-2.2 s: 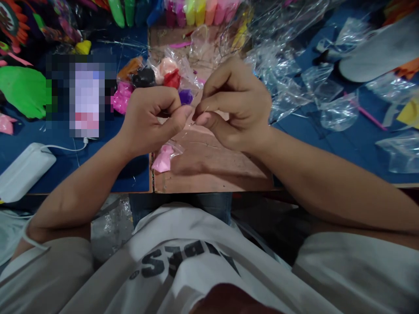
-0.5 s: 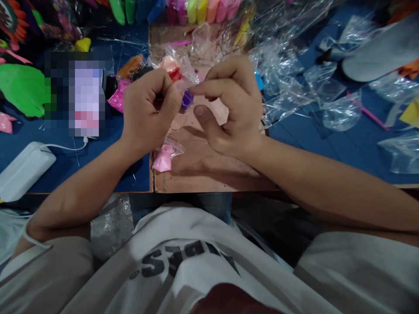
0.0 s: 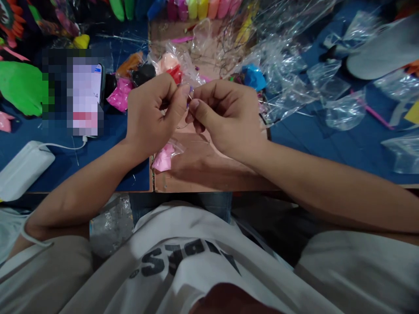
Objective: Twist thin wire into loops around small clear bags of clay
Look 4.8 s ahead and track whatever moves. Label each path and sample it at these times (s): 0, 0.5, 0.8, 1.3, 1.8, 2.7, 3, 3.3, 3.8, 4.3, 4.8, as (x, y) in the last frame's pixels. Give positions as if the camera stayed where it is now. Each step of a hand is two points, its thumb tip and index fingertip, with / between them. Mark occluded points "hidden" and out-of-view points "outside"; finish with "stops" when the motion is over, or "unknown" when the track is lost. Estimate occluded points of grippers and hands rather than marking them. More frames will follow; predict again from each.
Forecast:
thin silver wire: (189, 101) (193, 103) (201, 99) (194, 105) (194, 105) (198, 99) (199, 102) (200, 103) (198, 96) (195, 100) (197, 106)
left hand: (204, 90)/(163, 113) (193, 112)/(173, 110) (192, 112)/(187, 106) (193, 116)/(186, 109) (196, 132)/(184, 114) (192, 117)/(185, 109) (197, 116)/(184, 112) (194, 106)/(184, 110) (193, 92)/(178, 105) (194, 101)/(182, 106) (194, 119)/(186, 114)
right hand: (178, 97)/(187, 110) (187, 90)/(194, 104) (192, 87)/(197, 99) (192, 93)/(194, 95) (191, 96)/(197, 97) (203, 92)/(201, 85) (198, 86)/(203, 96) (202, 85)/(208, 88) (202, 88)/(203, 79) (193, 106)/(194, 88) (189, 109)/(197, 112)

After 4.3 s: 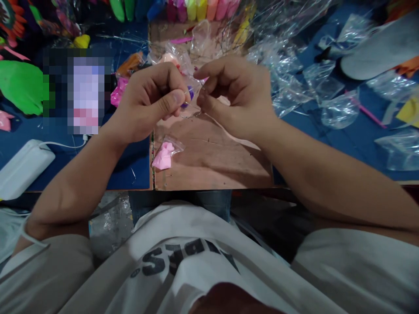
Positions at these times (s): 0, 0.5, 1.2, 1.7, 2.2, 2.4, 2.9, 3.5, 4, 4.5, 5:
thin silver wire: (194, 98) (197, 104) (203, 105) (201, 98) (199, 101) (198, 99) (190, 99) (194, 104) (196, 102) (198, 105) (198, 94)
left hand: (194, 98)/(181, 104) (194, 116)/(186, 112) (193, 127)/(191, 116) (190, 99)/(175, 103) (197, 99)/(186, 112) (198, 92)/(186, 109) (194, 91)/(183, 108) (188, 71)/(172, 100) (185, 88)/(174, 102) (177, 72)/(166, 106) (182, 80)/(174, 96)
right hand: (193, 104)/(194, 87) (188, 107)/(197, 111) (185, 102)/(204, 101) (203, 97)/(199, 97) (212, 95)/(197, 91) (209, 89)/(201, 89) (203, 100)/(185, 91) (222, 93)/(196, 103) (217, 82)/(203, 98) (235, 70)/(219, 92) (227, 80)/(195, 83)

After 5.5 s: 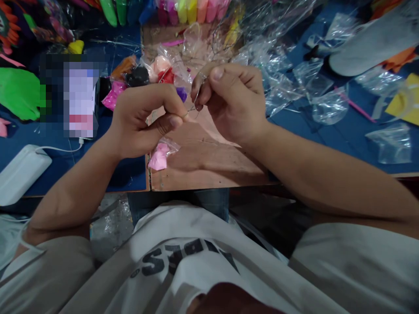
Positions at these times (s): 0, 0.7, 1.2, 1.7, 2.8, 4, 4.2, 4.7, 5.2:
thin silver wire: (195, 103) (196, 96) (192, 95) (192, 95) (196, 98) (188, 104) (190, 108) (187, 96) (181, 116)
left hand: (177, 120)/(177, 123) (189, 128)/(183, 118) (190, 122)/(185, 117) (178, 115)/(175, 112) (186, 107)/(182, 102) (176, 114)/(173, 112) (186, 112)/(181, 116) (175, 83)/(177, 82) (183, 87)/(180, 102)
right hand: (205, 76)/(200, 107) (208, 80)/(203, 75) (194, 92)/(184, 80) (187, 98)/(195, 99) (200, 80)/(187, 74) (188, 81)/(191, 94) (197, 64)/(203, 93) (198, 67)/(198, 74) (184, 106)/(189, 109)

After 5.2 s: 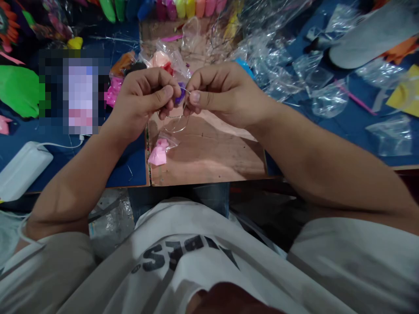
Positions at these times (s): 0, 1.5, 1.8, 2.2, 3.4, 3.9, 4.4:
thin silver wire: (179, 110) (187, 105) (183, 105) (180, 108) (180, 113) stops
left hand: (181, 80)/(179, 96) (173, 75)/(174, 95) (174, 71)/(174, 94) (176, 66)/(172, 96) (187, 79)/(173, 106) (180, 98)/(170, 110) (181, 96)/(172, 113)
right hand: (182, 98)/(188, 103) (181, 74)/(189, 94) (184, 77)/(189, 92) (181, 84)/(187, 94) (184, 103)/(177, 100) (183, 106)/(171, 102) (189, 99)/(177, 102)

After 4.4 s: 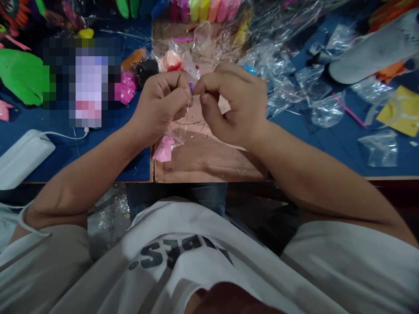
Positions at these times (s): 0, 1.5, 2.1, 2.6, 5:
thin silver wire: (190, 112) (182, 118) (185, 114) (185, 105) hidden
left hand: (194, 93)/(184, 109) (202, 91)/(177, 111) (195, 92)/(183, 105) (193, 94)/(168, 102) unknown
right hand: (203, 96)/(189, 100) (182, 105)/(191, 111) (188, 113)/(194, 104) (185, 91)/(185, 95) (184, 69)/(168, 58)

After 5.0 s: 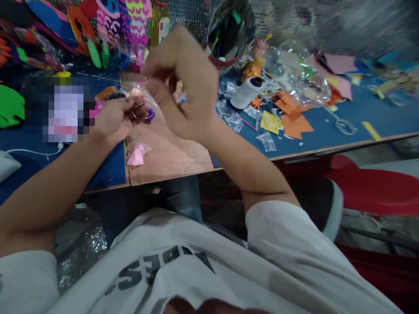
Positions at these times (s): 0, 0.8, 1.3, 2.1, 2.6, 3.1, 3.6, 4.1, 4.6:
thin silver wire: hidden (147, 105) (150, 102) (150, 103) (149, 102) (150, 106) (149, 108) (157, 108) (155, 111)
right hand: (145, 99)/(137, 95) (156, 108)/(152, 103) (157, 106)/(153, 96) (153, 106)/(154, 106) (152, 114)/(152, 98) (156, 110)/(162, 119) (150, 116)/(160, 121) (162, 104)/(164, 115) (152, 109)/(161, 118)

